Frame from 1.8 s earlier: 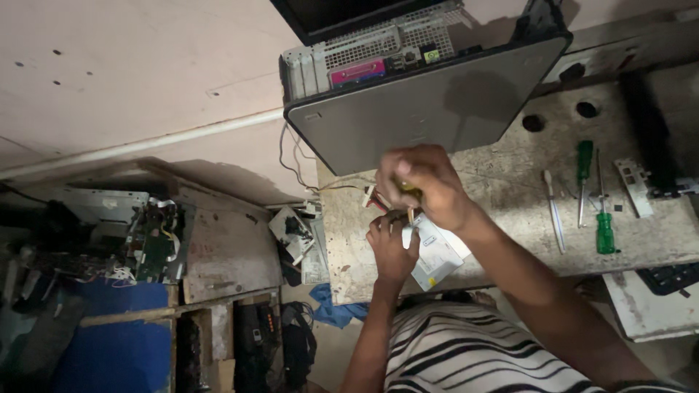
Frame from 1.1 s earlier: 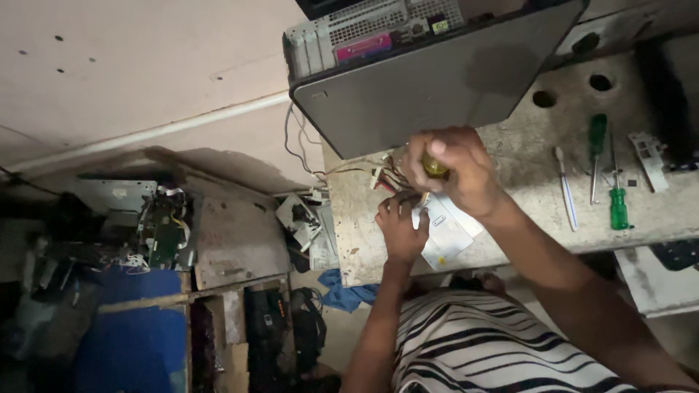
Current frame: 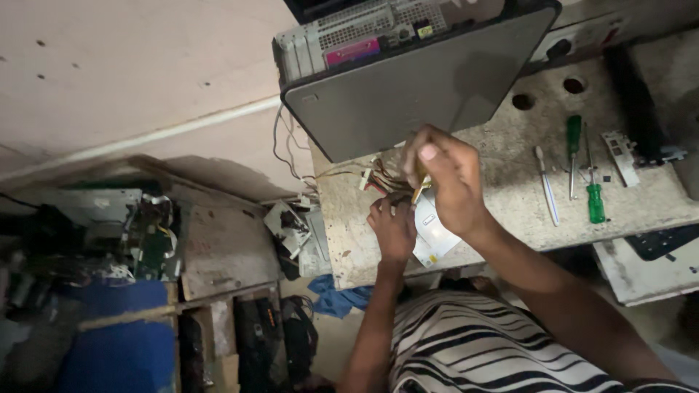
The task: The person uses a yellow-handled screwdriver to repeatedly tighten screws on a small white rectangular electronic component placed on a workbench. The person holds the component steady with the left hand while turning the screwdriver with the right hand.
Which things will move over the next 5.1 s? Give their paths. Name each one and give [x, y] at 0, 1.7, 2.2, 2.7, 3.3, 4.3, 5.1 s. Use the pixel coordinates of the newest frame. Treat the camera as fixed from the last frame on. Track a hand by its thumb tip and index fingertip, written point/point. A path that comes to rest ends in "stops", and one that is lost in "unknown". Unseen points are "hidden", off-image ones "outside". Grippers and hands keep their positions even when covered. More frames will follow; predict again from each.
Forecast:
yellow-handled screwdriver: [423, 183] [390, 257] [384, 243] [392, 244] [427, 181] [428, 161] [428, 167]

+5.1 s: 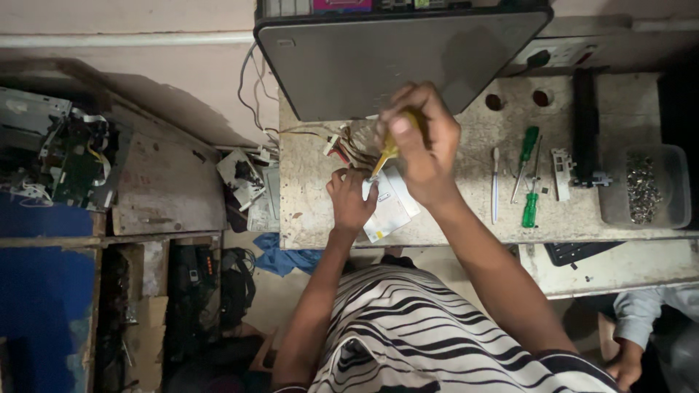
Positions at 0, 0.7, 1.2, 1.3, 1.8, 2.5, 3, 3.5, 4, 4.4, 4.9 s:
yellow-handled screwdriver: [392, 146] [394, 134] [383, 148] [390, 153] [392, 153] [389, 164] [385, 153] [379, 156] [403, 148] [559, 199] [558, 267]
left hand: [374, 186]/[365, 176] [375, 185]/[365, 176] [375, 186]/[365, 176] [375, 186]/[366, 176] [375, 185]/[366, 175] [375, 186]/[365, 177] [375, 186]/[366, 176] [375, 185]/[366, 175] [370, 185]/[367, 175] [369, 184]/[365, 177] [386, 148]/[385, 132]
right hand: [405, 118]/[400, 122] [420, 112]/[389, 117] [399, 121]/[378, 139] [400, 124]/[380, 153] [411, 123]/[390, 144] [393, 142]/[383, 169] [397, 131]/[377, 154] [388, 137]/[380, 136] [436, 121]/[411, 122] [698, 201]/[629, 194] [654, 270]/[603, 266]

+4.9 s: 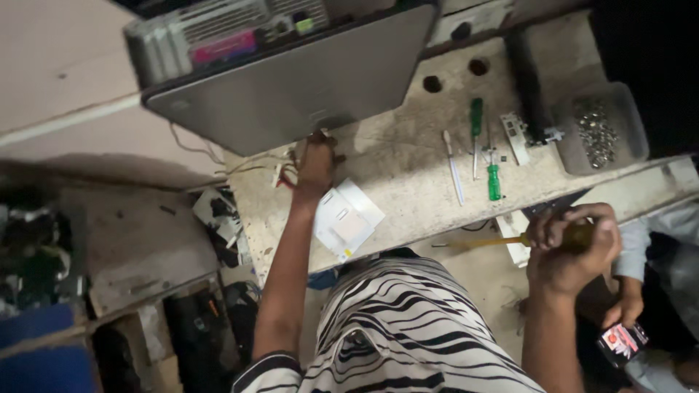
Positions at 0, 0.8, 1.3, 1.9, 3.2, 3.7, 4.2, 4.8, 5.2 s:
yellow-handled screwdriver: [526, 239] [526, 228] [505, 222] [451, 193] [433, 191] [451, 205] [402, 202] stops
left hand: [343, 155]/[337, 140] [339, 165]/[338, 141] [328, 158]/[323, 140] [317, 225]/[299, 216] [336, 231]/[312, 209] stops
right hand: [614, 223]/[568, 227] [589, 204]/[555, 212] [557, 200]/[536, 213] [542, 157]/[516, 176] [522, 176]/[498, 185] [540, 187]/[510, 197] [475, 173]/[456, 189] [461, 182]/[448, 196] [466, 183]/[451, 195]

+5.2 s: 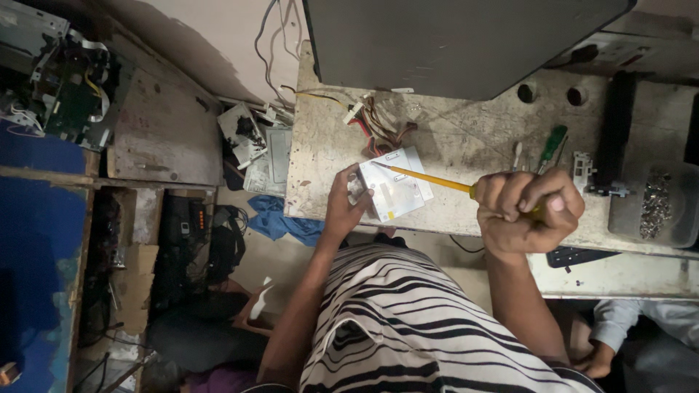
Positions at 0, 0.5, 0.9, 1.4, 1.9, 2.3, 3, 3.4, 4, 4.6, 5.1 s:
yellow-handled screwdriver: [472, 191] [473, 192] [475, 191] [404, 120] [396, 121] [380, 143] [398, 124] [383, 131] [370, 149] [382, 98] [392, 113]
right hand: [559, 194]/[532, 201] [562, 196]/[535, 202] [563, 193]/[534, 202] [416, 90]/[401, 114] [411, 77]/[400, 116] [373, 118]/[373, 144] [405, 92]/[398, 125] [393, 92]/[379, 101] [365, 123]/[365, 148] [383, 50]/[382, 96] [400, 70]/[385, 105]

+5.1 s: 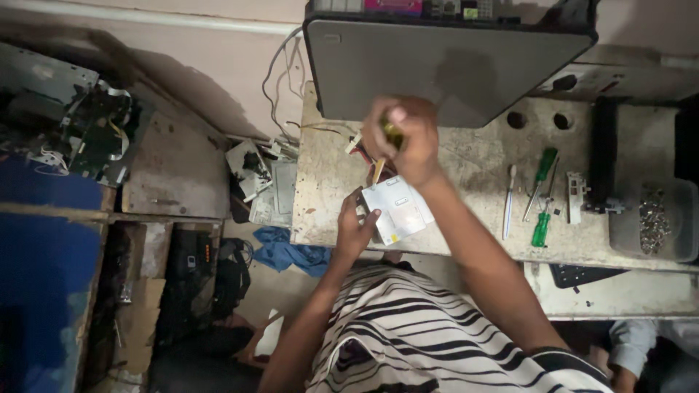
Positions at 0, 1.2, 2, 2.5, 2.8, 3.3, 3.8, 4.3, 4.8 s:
yellow-handled screwdriver: [389, 140] [397, 149] [384, 156] [390, 161] [381, 167] [385, 161] [392, 164] [383, 158] [392, 159]
right hand: [394, 101]/[382, 133] [400, 111]/[390, 142] [386, 130]/[388, 161] [383, 129]/[374, 151] [374, 142]/[376, 167] [382, 128]/[388, 158] [391, 130]/[381, 149] [386, 133]/[372, 145] [396, 126]/[390, 154]

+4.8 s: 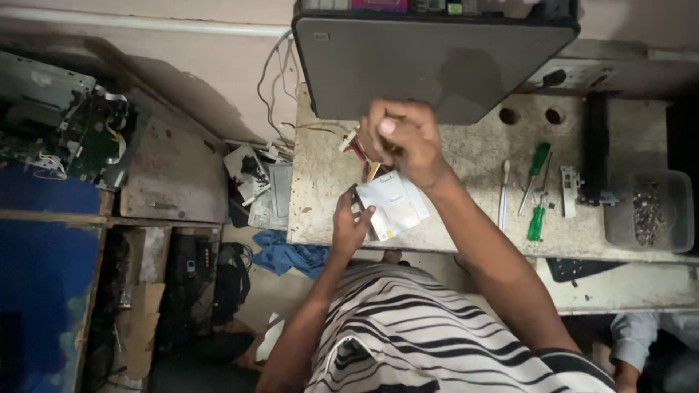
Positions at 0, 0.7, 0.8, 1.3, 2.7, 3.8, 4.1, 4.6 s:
right hand: [385, 119]/[381, 148] [381, 123]/[367, 140] [381, 125]/[365, 141] [382, 135]/[372, 162] [376, 133]/[374, 154] [378, 148]/[378, 169] [386, 131]/[371, 143] [386, 128]/[383, 151]

